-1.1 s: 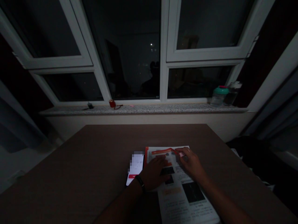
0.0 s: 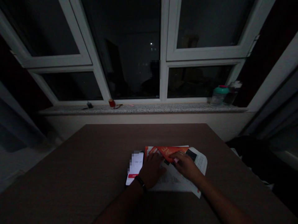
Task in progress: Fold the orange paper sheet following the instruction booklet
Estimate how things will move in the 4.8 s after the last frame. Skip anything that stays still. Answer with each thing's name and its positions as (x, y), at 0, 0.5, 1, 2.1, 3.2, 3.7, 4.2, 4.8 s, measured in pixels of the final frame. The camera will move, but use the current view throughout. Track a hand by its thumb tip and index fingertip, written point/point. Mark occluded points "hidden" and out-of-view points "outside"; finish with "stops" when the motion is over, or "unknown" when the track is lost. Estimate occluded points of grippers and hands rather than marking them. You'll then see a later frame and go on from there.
left hand: (164, 169)/(165, 159) (162, 168)/(165, 158) (164, 170)/(163, 159) (162, 170)/(167, 161) (166, 179)/(168, 163) (167, 180)/(169, 164) stops
right hand: (176, 161)/(170, 159) (178, 166)/(171, 164) (180, 168)/(173, 166) (176, 168)/(172, 163) (175, 167)/(171, 158) (176, 170)/(172, 158) (175, 172)/(170, 163) (176, 174)/(171, 164)

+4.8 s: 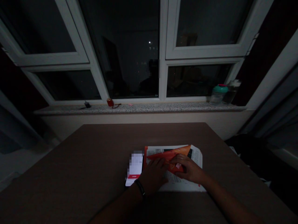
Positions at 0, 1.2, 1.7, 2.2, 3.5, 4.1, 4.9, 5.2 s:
left hand: (168, 181)/(170, 166) (167, 181)/(170, 166) (167, 182)/(169, 166) (162, 173)/(160, 161) (166, 179)/(160, 162) (164, 175)/(160, 162) (167, 179)/(160, 163) (166, 178)/(161, 162)
right hand: (176, 174)/(171, 164) (177, 175)/(171, 163) (177, 174)/(171, 164) (177, 174)/(171, 164) (179, 170)/(175, 166) stops

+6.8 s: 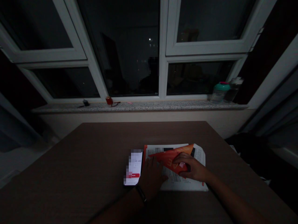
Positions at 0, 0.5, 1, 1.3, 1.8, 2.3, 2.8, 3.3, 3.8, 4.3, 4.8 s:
left hand: (166, 178)/(163, 163) (166, 178)/(163, 164) (166, 178)/(163, 163) (167, 178)/(163, 163) (165, 178)/(161, 162) (164, 176)/(159, 163) (164, 176)/(159, 160) (164, 175)/(159, 158) (164, 176)/(161, 160) (166, 179)/(162, 160) (167, 180)/(163, 162)

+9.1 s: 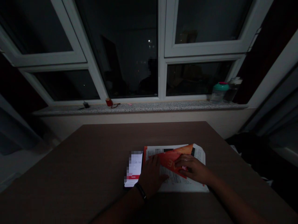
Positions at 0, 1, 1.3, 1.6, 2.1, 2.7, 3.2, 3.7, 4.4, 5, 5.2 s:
left hand: (166, 176)/(161, 159) (169, 181)/(164, 160) (169, 181)/(164, 160) (169, 180)/(164, 161) (168, 178)/(164, 160) (168, 178)/(164, 160) (168, 179)/(165, 158) (171, 177)/(166, 158) (171, 180)/(163, 160) (169, 173)/(163, 164) (167, 173)/(164, 163)
right hand: (179, 172)/(176, 169) (179, 174)/(175, 168) (179, 174)/(175, 168) (179, 173)/(175, 168) (180, 172)/(176, 169) (180, 172)/(176, 169) (179, 172)/(176, 168) (179, 172)/(176, 169) (180, 171)/(176, 169) (176, 176)/(172, 174) (174, 177)/(171, 175)

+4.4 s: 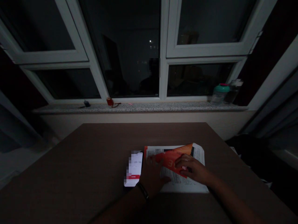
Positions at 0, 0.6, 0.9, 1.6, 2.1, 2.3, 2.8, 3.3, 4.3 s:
left hand: (170, 180)/(163, 161) (168, 173)/(163, 164) (167, 173)/(164, 163) (172, 177)/(164, 161) (166, 171)/(164, 161) (166, 170)/(165, 160) (167, 169)/(166, 159) (168, 170)/(167, 158) (172, 172)/(168, 158)
right hand: (180, 172)/(176, 169) (176, 177)/(172, 174) (174, 177)/(171, 176) (174, 176)/(170, 175) (174, 176)/(171, 174) (174, 176)/(171, 174) (174, 177)/(170, 175) (175, 180)/(170, 175) (175, 176)/(171, 172)

